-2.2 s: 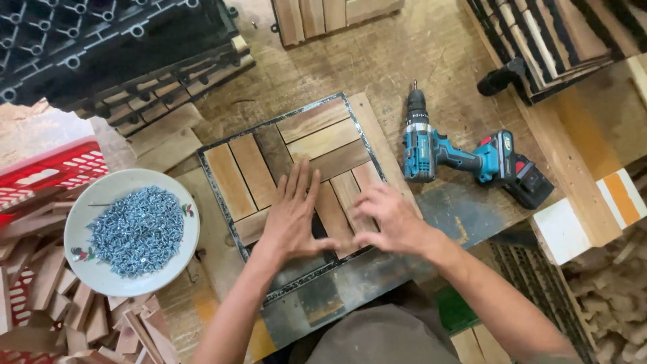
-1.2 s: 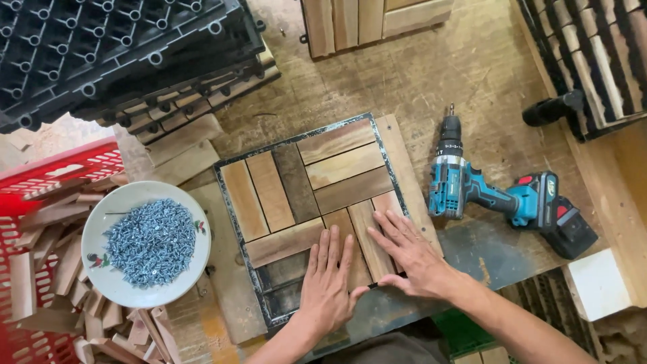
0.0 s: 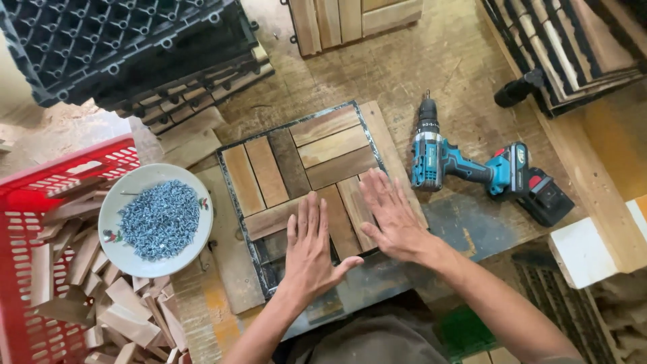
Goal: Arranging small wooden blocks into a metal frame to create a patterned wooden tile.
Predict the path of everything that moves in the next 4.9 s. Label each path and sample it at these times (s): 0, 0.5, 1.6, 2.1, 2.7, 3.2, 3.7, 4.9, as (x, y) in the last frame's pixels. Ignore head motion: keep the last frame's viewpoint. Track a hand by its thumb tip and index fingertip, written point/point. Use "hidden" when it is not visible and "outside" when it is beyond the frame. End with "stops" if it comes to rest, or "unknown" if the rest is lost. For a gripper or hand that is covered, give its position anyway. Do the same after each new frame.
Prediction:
left hand: (366, 263)/(325, 202) (295, 184)/(251, 153) (286, 153)/(249, 132) (291, 157)/(272, 136) (286, 216)/(261, 185) (289, 232)/(244, 226) (278, 232)/(245, 224) (301, 208)/(270, 177)
right hand: (359, 227)/(357, 184) (328, 168)/(341, 132) (314, 131)/(319, 107) (296, 147)/(284, 131) (351, 184)/(354, 147) (346, 178)/(349, 143) (341, 178)/(341, 144) (313, 186)/(316, 153)

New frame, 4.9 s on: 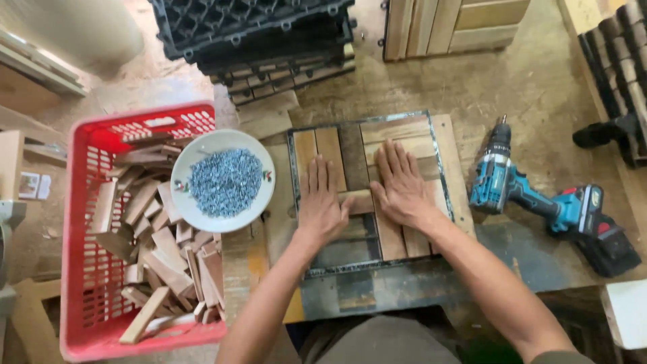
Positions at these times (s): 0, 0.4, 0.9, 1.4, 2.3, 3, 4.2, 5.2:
reddish-brown wooden block: hidden hidden hidden (182, 282) (124, 298) (153, 290) (329, 263) (329, 266)
pale wooden block: hidden hidden hidden hidden hidden hidden (165, 271) (222, 282)
left hand: (353, 199)/(331, 163) (250, 283)/(245, 271) (207, 278)/(185, 266) (181, 281)/(190, 282) (142, 292)/(121, 286) (153, 296)/(143, 289) (187, 278)/(193, 292) (224, 268)/(245, 275)
right hand: (370, 181)/(378, 150) (350, 228)/(344, 217) (217, 273)/(217, 260) (218, 253)/(218, 249) (177, 264)/(176, 253) (183, 241)/(176, 266) (357, 268)/(338, 257) (332, 287)/(318, 248)

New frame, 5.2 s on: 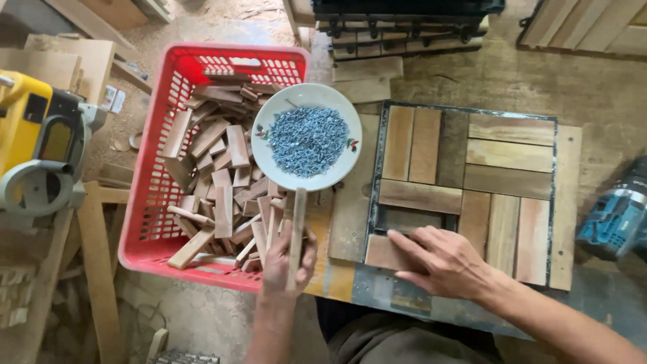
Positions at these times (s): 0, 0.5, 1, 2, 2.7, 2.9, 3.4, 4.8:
pale wooden block: (297, 238) (281, 237) (322, 247) (225, 211) (198, 217) stops
light tan wooden block: hidden hidden hidden hidden (297, 209) (306, 218) (308, 220) (247, 174)
left hand: (289, 224)/(311, 238) (286, 243)/(300, 253) (307, 210)/(362, 243) (261, 231)/(254, 234) (240, 216)/(232, 196) (267, 225)/(252, 195) (233, 213)/(239, 200) (281, 244)/(263, 243)
right hand: (395, 277)/(393, 233) (403, 267)/(402, 232) (365, 237)/(340, 229) (292, 161)/(274, 150) (303, 196)/(277, 233) (322, 212)/(292, 236) (320, 219)/(297, 221) (331, 221)/(319, 209)

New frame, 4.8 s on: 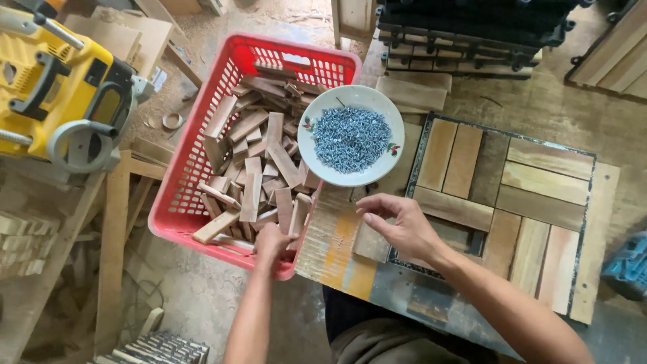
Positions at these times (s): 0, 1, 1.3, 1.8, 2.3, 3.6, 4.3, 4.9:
yellowish wooden block: hidden (274, 216) (270, 202) (285, 184) stops
streaked tan wooden block: hidden hidden hidden hidden (333, 206) (448, 230) stops
left hand: (298, 238)/(279, 235) (255, 210)/(286, 222) (256, 196)/(286, 198) (258, 216)/(255, 217) (334, 244)/(343, 252) (421, 269)/(410, 219) (429, 277)/(411, 216) (402, 279)/(372, 200)
right hand: (365, 217)/(355, 203) (313, 226)/(305, 213) (309, 228)/(302, 208) (314, 229)/(308, 219) (350, 200)/(312, 202) (464, 260)/(491, 223) (423, 262)/(439, 211) (406, 204)/(419, 164)

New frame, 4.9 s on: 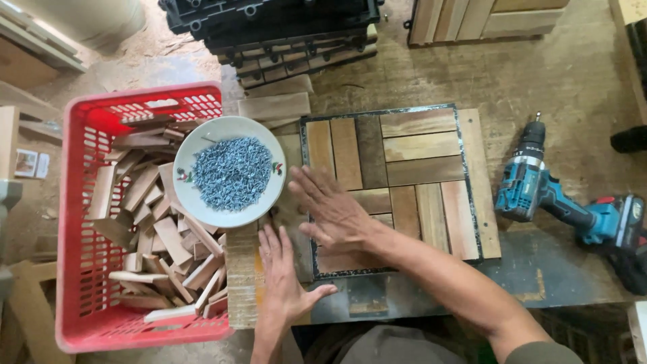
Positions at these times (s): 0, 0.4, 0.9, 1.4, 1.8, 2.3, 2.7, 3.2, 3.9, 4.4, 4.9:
left hand: (338, 287)/(278, 226) (339, 270)/(312, 243) (344, 276)/(294, 231) (345, 237)/(294, 189) (383, 232)/(355, 182) (410, 208)/(380, 162) (376, 148)/(356, 118) (379, 157)/(367, 125) (382, 173)/(364, 138) (365, 200)/(331, 164) (365, 190)/(316, 146)
right hand: (301, 225)/(293, 185) (393, 191)/(388, 166) (343, 266)/(350, 210) (424, 212)/(444, 167) (408, 215)/(426, 175) (418, 196)/(441, 155) (381, 151)/(391, 120) (380, 152)/(395, 121) (386, 162)/(396, 129) (406, 204)/(429, 165) (412, 179)/(440, 139)

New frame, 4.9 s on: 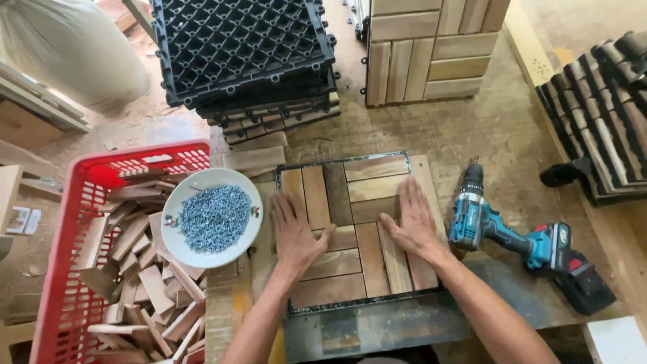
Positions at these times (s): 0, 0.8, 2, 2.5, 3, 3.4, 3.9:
left hand: (337, 228)/(292, 192) (338, 197)/(305, 170) (323, 268)/(290, 267) (324, 266)/(295, 264) (304, 249)/(289, 211) (319, 258)/(303, 212) (302, 268)/(284, 219)
right hand: (378, 218)/(400, 183) (370, 191)/(393, 158) (403, 242)/(405, 213) (406, 241)/(405, 212) (406, 252)/(417, 213) (398, 258)/(405, 217) (396, 263)/(402, 219)

